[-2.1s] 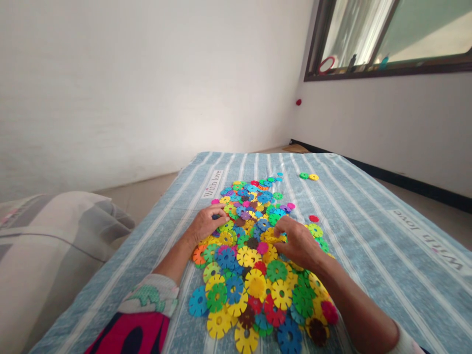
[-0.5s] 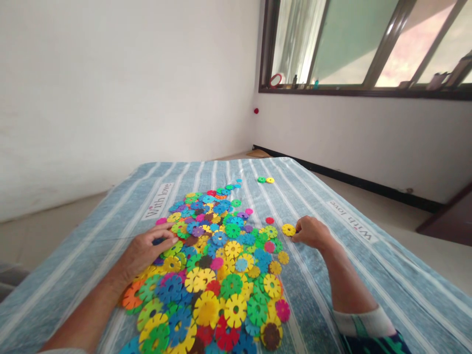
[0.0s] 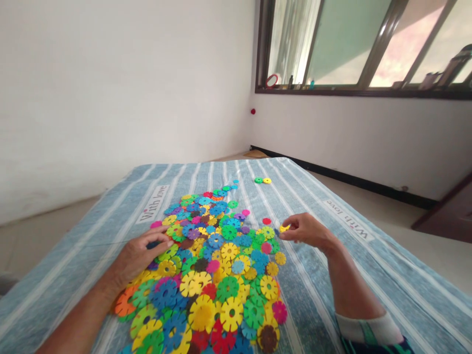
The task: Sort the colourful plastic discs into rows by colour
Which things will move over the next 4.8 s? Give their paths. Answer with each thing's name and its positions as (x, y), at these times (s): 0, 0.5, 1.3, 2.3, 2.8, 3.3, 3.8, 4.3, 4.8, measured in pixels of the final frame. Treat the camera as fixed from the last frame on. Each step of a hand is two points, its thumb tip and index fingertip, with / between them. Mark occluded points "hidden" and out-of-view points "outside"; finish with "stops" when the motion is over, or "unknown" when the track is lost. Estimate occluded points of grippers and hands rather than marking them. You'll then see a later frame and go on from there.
yellow plastic disc: (285, 228) (284, 228) (278, 223) (265, 182) (266, 184) stops
left hand: (176, 241)/(170, 246) (172, 240)/(168, 246) (168, 242)/(166, 249) (161, 252)/(159, 257) (162, 250)/(161, 255) (161, 250)/(159, 255) (167, 244)/(165, 251) (174, 239)/(168, 248) (175, 238)/(169, 248)
right hand: (283, 234)/(285, 230) (284, 237)/(284, 229) (281, 226)/(277, 223) (264, 184)/(267, 181) (264, 188)/(269, 180) (268, 189)/(271, 181) (272, 204)/(270, 199) (274, 225)/(269, 227) (275, 238)/(269, 236)

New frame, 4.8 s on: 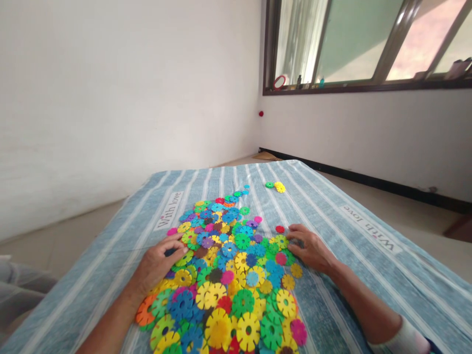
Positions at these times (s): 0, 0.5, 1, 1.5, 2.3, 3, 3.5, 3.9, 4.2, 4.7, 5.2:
green plastic disc: hidden hidden (292, 256) (292, 256) (296, 246) (319, 250) (310, 245) (313, 249) (313, 250) (263, 245) (244, 243)
right hand: (290, 247)/(284, 244) (287, 263)/(287, 246) (289, 264)/(292, 256) (297, 255)/(299, 254) (295, 242)/(297, 242) (319, 242)/(314, 247) (308, 247)/(306, 236) (314, 258)/(309, 252) (313, 257)/(309, 249) (262, 251)/(262, 243) (243, 252)/(246, 242)

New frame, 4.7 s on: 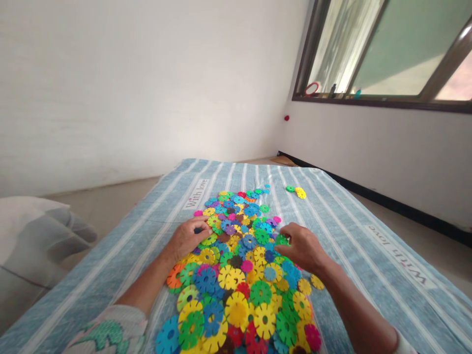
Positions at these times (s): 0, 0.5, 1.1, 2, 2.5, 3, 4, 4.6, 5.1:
green plastic disc: (282, 241) (262, 236) (272, 228) (288, 188) (287, 188) (287, 187) (289, 188) stops
right hand: (281, 246)/(281, 240) (261, 244)/(263, 236) (272, 232)/(271, 230) (287, 189)/(290, 189) (287, 189)/(290, 189) (286, 189)/(291, 189) (292, 193)/(293, 193) (312, 209)/(309, 209) (305, 201)/(303, 191)

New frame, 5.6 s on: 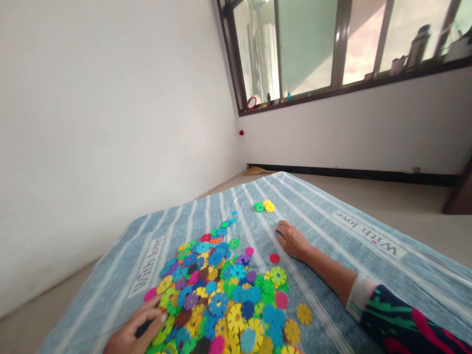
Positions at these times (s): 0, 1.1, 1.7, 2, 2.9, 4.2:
left hand: (162, 312)/(163, 320) (174, 317)/(172, 321) (173, 317)/(173, 320) (173, 318)/(174, 320) (172, 316)/(172, 319) (175, 319)/(174, 324)
right hand: (280, 236)/(275, 235) (298, 280)/(291, 275) (295, 315)/(289, 301) outside outside/(292, 333) outside

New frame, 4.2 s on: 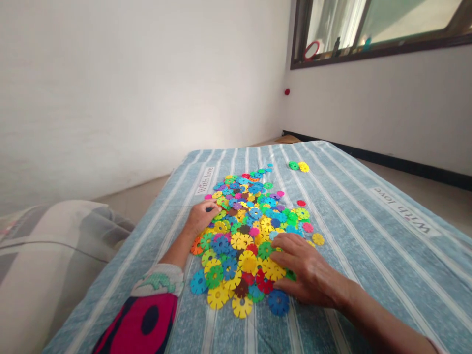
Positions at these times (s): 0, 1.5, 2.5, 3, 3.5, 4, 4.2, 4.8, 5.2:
yellow plastic disc: (274, 268) (305, 169) stops
right hand: (271, 285)/(270, 267) (304, 172)/(308, 169) (297, 170)/(305, 168) (306, 179)/(310, 173) (312, 208)/(311, 204) (310, 219)/(308, 215) (304, 226)/(302, 220) (277, 285)/(267, 254) (277, 265)/(272, 249)

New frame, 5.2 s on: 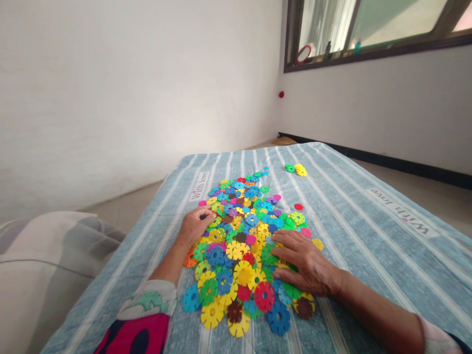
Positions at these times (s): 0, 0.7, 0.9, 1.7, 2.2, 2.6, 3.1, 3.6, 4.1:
green plastic disc: (268, 256) (268, 256) (270, 258) (321, 218) (317, 216) (317, 218) (305, 191) (286, 167) (286, 167)
right hand: (275, 276)/(270, 258) (267, 270)/(267, 252) (268, 270)/(268, 255) (317, 221)/(320, 209) (315, 223)/(314, 215) (320, 222)/(316, 218) (306, 195)/(302, 190) (286, 169)/(285, 163) (287, 170)/(286, 162)

